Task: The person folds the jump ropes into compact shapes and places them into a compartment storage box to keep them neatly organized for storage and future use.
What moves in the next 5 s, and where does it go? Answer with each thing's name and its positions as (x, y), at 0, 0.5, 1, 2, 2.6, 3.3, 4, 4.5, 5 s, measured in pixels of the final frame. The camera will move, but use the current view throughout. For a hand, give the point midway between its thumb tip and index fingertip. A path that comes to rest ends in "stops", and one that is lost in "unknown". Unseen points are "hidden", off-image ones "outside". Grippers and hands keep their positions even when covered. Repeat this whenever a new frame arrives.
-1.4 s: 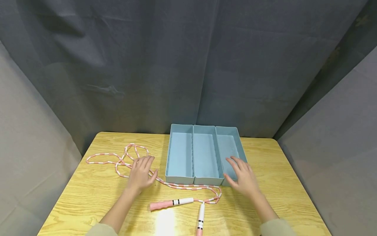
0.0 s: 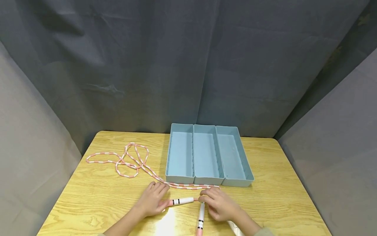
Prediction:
pink and white beaded jump rope: (172, 203) (172, 203) (172, 202) (173, 202) (176, 199) (181, 195) (182, 194) stops
left hand: (176, 192) (176, 195) (178, 197) (179, 201) (181, 199) (187, 196) (189, 195) (191, 194) (193, 196)
right hand: (209, 200) (204, 210) (204, 214) (204, 209) (202, 203) (202, 192) (203, 187) (204, 185) (203, 183)

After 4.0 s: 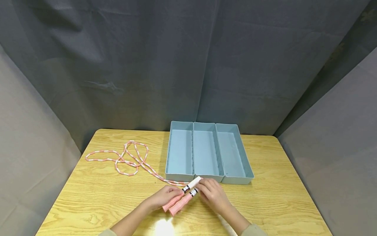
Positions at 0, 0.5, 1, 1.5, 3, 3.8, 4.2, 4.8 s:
pink and white beaded jump rope: (182, 192) (183, 191) (183, 190) (182, 190) (185, 181) (186, 178) stops
left hand: (189, 193) (191, 192) (193, 194) (192, 195) (195, 185) (195, 181) (195, 183) (192, 187)
right hand: (203, 185) (204, 183) (203, 181) (203, 179) (200, 166) (201, 165) stops

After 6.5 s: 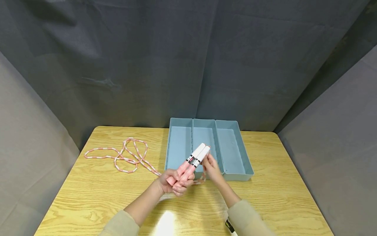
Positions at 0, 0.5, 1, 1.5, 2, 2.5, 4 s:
pink and white beaded jump rope: (186, 165) (183, 159) (179, 153) (176, 149) (172, 145) (171, 145) (162, 142)
left hand: (189, 178) (188, 173) (184, 166) (181, 162) (178, 158) (177, 158) (171, 153)
right hand: (206, 154) (204, 160) (201, 165) (200, 166) (199, 168) (198, 171) (200, 176)

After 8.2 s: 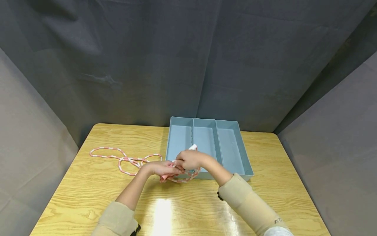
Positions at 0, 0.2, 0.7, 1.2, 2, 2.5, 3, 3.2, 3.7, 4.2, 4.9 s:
pink and white beaded jump rope: (173, 165) (173, 165) (173, 165) (173, 164) (175, 160) (172, 156) (170, 155) (171, 158) (173, 164) (175, 168) (176, 169)
left hand: (181, 174) (184, 174) (180, 174) (182, 172) (179, 171) (175, 169) (174, 170) (173, 172) (177, 179) (177, 184) (174, 182)
right hand: (184, 164) (185, 165) (185, 163) (183, 163) (187, 164) (196, 170) (205, 167) (204, 161) (196, 150) (194, 152) (196, 157)

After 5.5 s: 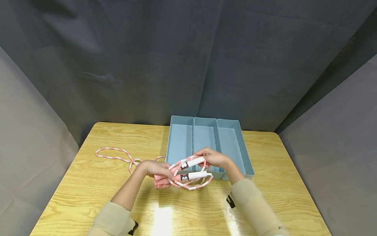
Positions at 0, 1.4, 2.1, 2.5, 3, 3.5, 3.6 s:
pink and white beaded jump rope: (178, 168) (176, 160) (171, 156) (169, 155) (167, 153) (165, 151) hidden
left hand: (177, 181) (180, 173) (178, 168) (177, 167) (175, 165) (173, 162) unknown
right hand: (198, 160) (192, 173) (191, 177) (192, 180) (193, 180) (195, 177) unknown

